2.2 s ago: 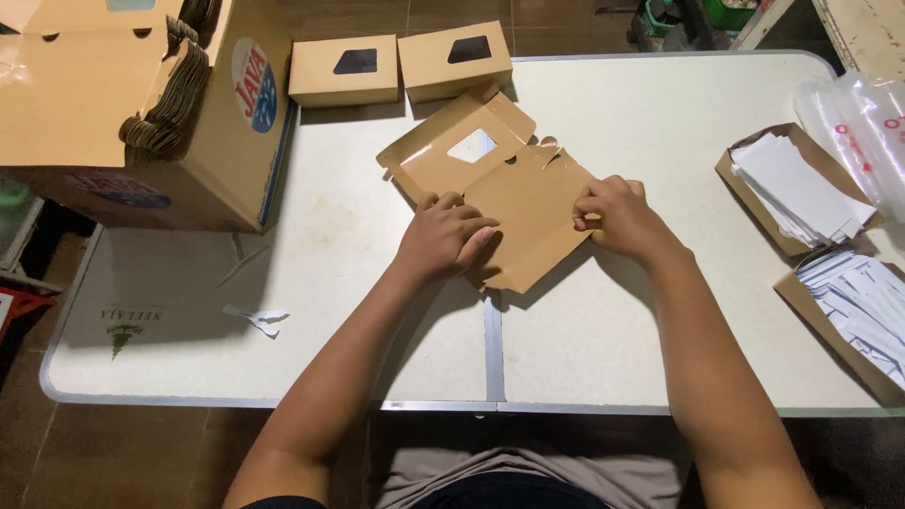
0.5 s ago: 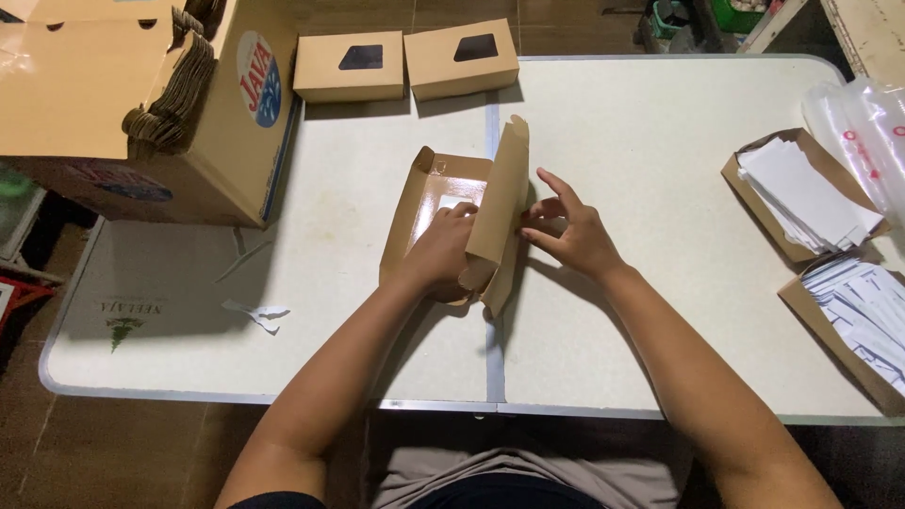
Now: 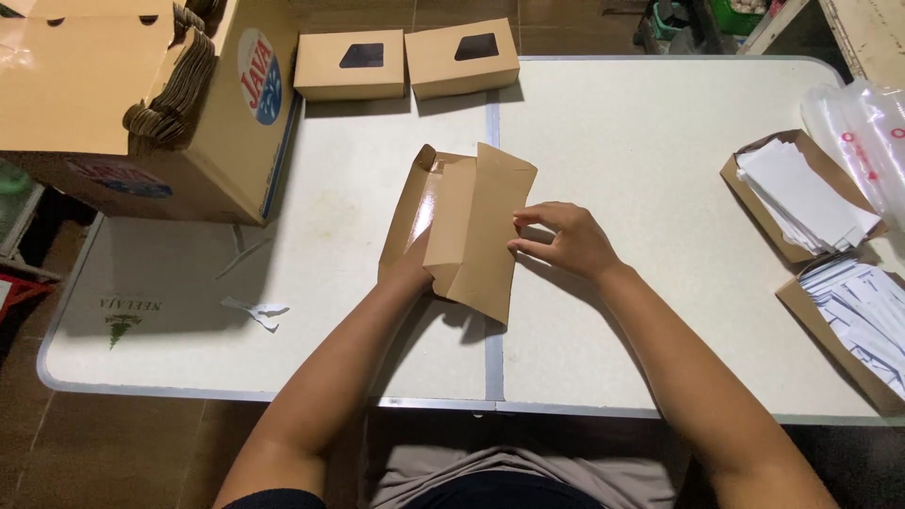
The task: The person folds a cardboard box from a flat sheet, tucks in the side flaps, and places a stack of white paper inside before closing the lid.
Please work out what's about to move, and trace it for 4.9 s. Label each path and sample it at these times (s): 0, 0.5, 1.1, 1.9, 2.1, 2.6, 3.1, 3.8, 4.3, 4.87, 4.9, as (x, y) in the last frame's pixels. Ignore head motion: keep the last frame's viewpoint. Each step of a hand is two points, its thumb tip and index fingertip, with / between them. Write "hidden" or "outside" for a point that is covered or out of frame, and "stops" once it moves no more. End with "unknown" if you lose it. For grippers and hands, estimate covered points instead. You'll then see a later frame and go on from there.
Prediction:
brown cardboard box blank with window lid: (464, 229) (464, 229) (463, 227) (464, 221) (478, 228) (488, 231) (527, 211) (554, 221) (561, 220) stops
left hand: (480, 247)/(476, 233) (457, 275)/(456, 258) (447, 308)/(448, 285) (491, 274)/(493, 246) (515, 267)/(502, 230) (516, 262)/(501, 226) (452, 218)/(461, 176) (463, 208)/(461, 164) (491, 234)/(488, 198) (491, 240)/(499, 204) (491, 240)/(500, 205)
right hand: (512, 247)/(510, 214) (508, 248)/(522, 178) (506, 276)/(495, 237) (501, 262)/(495, 216) (551, 213)/(557, 163) (519, 240)/(542, 217) (512, 238)/(563, 197) (492, 282)/(491, 231) stops

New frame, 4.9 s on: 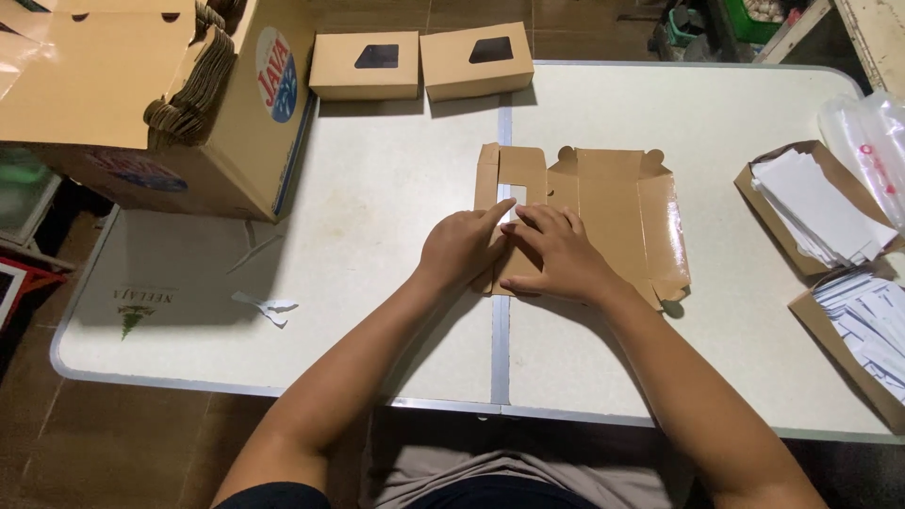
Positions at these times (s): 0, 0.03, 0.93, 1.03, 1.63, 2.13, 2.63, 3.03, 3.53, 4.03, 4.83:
brown cardboard box blank with window lid: (577, 222) (577, 222) (571, 225) (572, 224) (543, 216) (558, 221) (556, 220) (561, 218) (564, 224) (565, 220) (560, 188)
left hand: (503, 242)/(512, 206) (503, 242)/(513, 208) (500, 225)/(473, 184) (471, 220)/(466, 171) (441, 191)/(424, 153) (511, 239)/(506, 176) (518, 243)/(509, 185) (518, 243)/(507, 183) (529, 252)/(539, 220) (545, 298)/(567, 259) (489, 226)/(471, 162)
right hand: (502, 285)/(506, 230) (503, 285)/(506, 230) (506, 301)/(499, 242) (506, 300)/(499, 242) (506, 285)/(516, 227) (552, 223)/(539, 195) (575, 205)/(581, 187) (573, 209)/(585, 189) (587, 211)/(601, 191) (590, 207)/(606, 187) (531, 249)/(511, 211)

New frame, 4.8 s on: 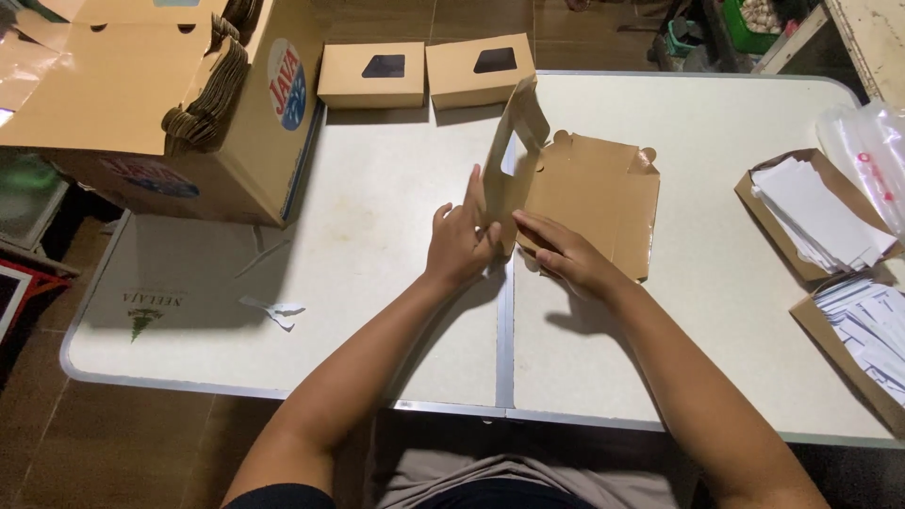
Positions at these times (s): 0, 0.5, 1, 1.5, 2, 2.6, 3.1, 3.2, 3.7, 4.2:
brown cardboard box blank with window lid: (563, 195) (561, 195) (545, 200) (534, 218) (500, 216) (466, 229) (451, 232) (450, 230) (445, 229) (443, 233)
left hand: (492, 232)/(475, 169) (503, 236)/(514, 192) (528, 240)/(495, 245) (493, 242)/(488, 197) (515, 251)/(530, 216) (518, 255)/(527, 240) (500, 227)/(504, 213) (498, 228)/(505, 210) (527, 243)/(532, 241) (525, 246)/(530, 235)
right hand: (535, 255)/(515, 217) (503, 281)/(503, 244) (631, 178)/(626, 170) (621, 202)/(649, 194) (591, 208)/(594, 212) (534, 250)/(536, 246) (572, 243)/(542, 224) (566, 230)/(548, 227) (536, 233)/(537, 231) (531, 231)/(521, 235)

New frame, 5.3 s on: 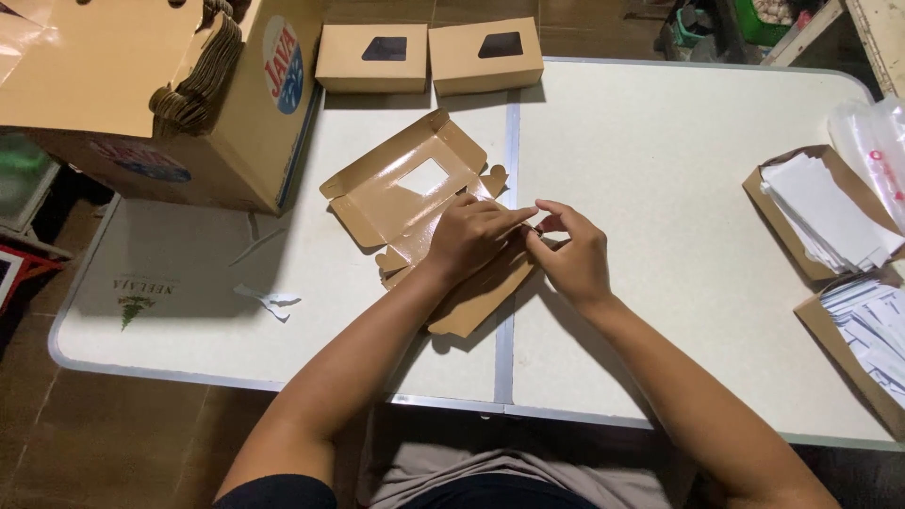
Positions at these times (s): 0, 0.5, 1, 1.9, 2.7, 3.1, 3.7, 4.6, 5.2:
brown cardboard box blank with window lid: (436, 223) (475, 211) (524, 173) (507, 164) (476, 186) (475, 186) (470, 186) (463, 187) (457, 189)
left hand: (519, 226)/(532, 209) (510, 234)/(534, 214) (512, 252)/(529, 246) (513, 222)/(514, 218) (514, 220)/(521, 223) (520, 225)/(527, 228) (523, 228)/(528, 225) (523, 228)/(529, 219) (522, 225)/(526, 215)
right hand: (531, 234)/(537, 202) (583, 208)/(588, 170) (638, 182)/(637, 164) (563, 220)/(555, 224) (555, 224)/(563, 234) (534, 230)/(560, 236) (535, 222)/(560, 216) (538, 228)/(555, 211) (543, 238)/(548, 200)

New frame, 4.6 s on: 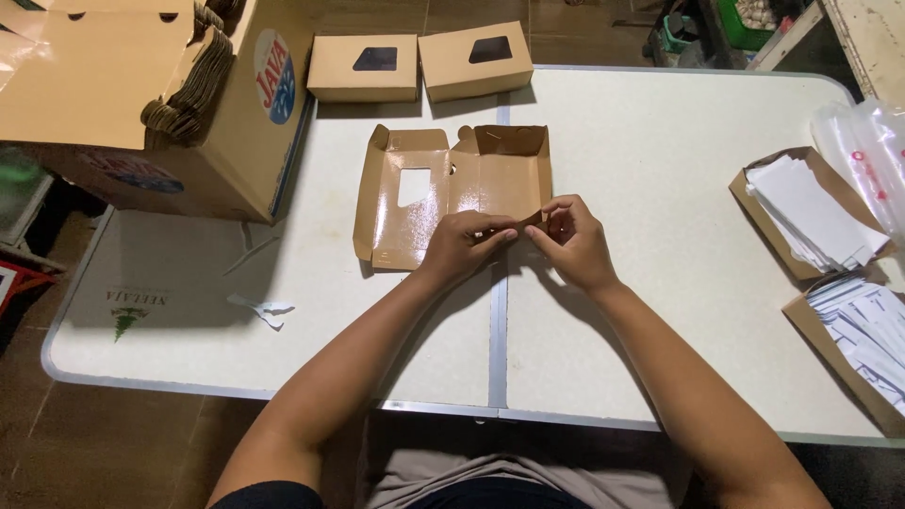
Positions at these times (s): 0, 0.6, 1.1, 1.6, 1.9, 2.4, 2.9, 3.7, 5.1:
brown cardboard box blank with window lid: (454, 192) (448, 194) (448, 199) (467, 197) (530, 184) (532, 187) (524, 186) (537, 179) (562, 195)
left hand: (514, 231)/(519, 222) (512, 228)/(516, 219) (517, 242)/(523, 221) (519, 249)/(524, 214) (519, 249)/(508, 253) (482, 181)/(440, 166) (484, 192)/(487, 228) (508, 221)/(505, 241) (499, 227)/(511, 221)
right hand: (529, 231)/(545, 214) (534, 241)/(538, 203) (527, 241)/(535, 218) (519, 250)/(523, 247) (547, 235)/(548, 231) (530, 248)/(521, 243) (515, 249)/(516, 247) (522, 242)/(520, 241) (509, 248)/(511, 239)

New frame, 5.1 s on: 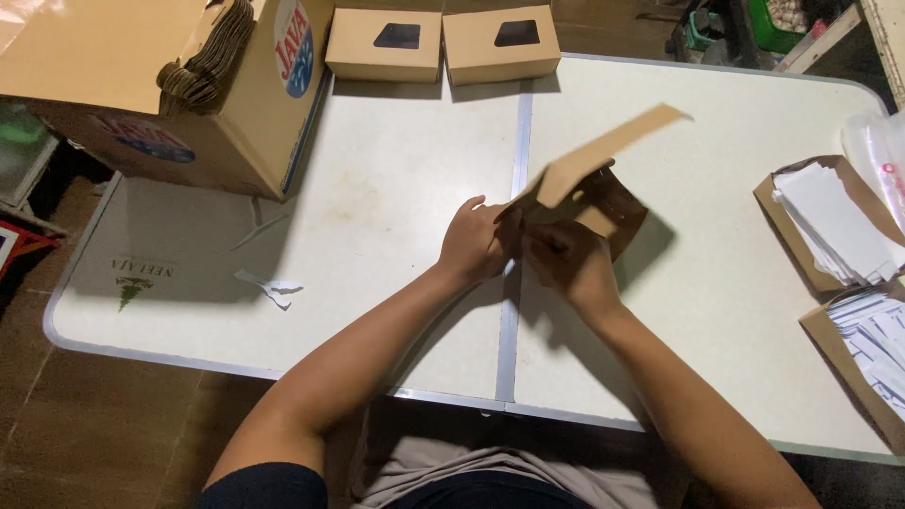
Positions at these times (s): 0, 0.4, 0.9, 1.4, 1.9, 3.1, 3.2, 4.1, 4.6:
brown cardboard box blank with window lid: (583, 191) (572, 175) (530, 162) (522, 179) (540, 155) (518, 158) (518, 158) (526, 162) (539, 167)
left hand: (516, 219)/(527, 214) (527, 215)/(520, 230) (468, 181)/(478, 203) (465, 173)/(466, 187) (511, 209)/(529, 191) (526, 226)/(517, 226) (526, 226)/(517, 227) (531, 235)/(517, 233) (533, 242)/(527, 241)
right hand: (525, 242)/(527, 233) (521, 255)/(524, 249) (593, 197)/(602, 173) (590, 195)/(574, 222) (605, 191)/(587, 193) (539, 220)/(548, 206) (538, 219)/(548, 205) (548, 224)/(553, 209) (599, 187)/(601, 189)

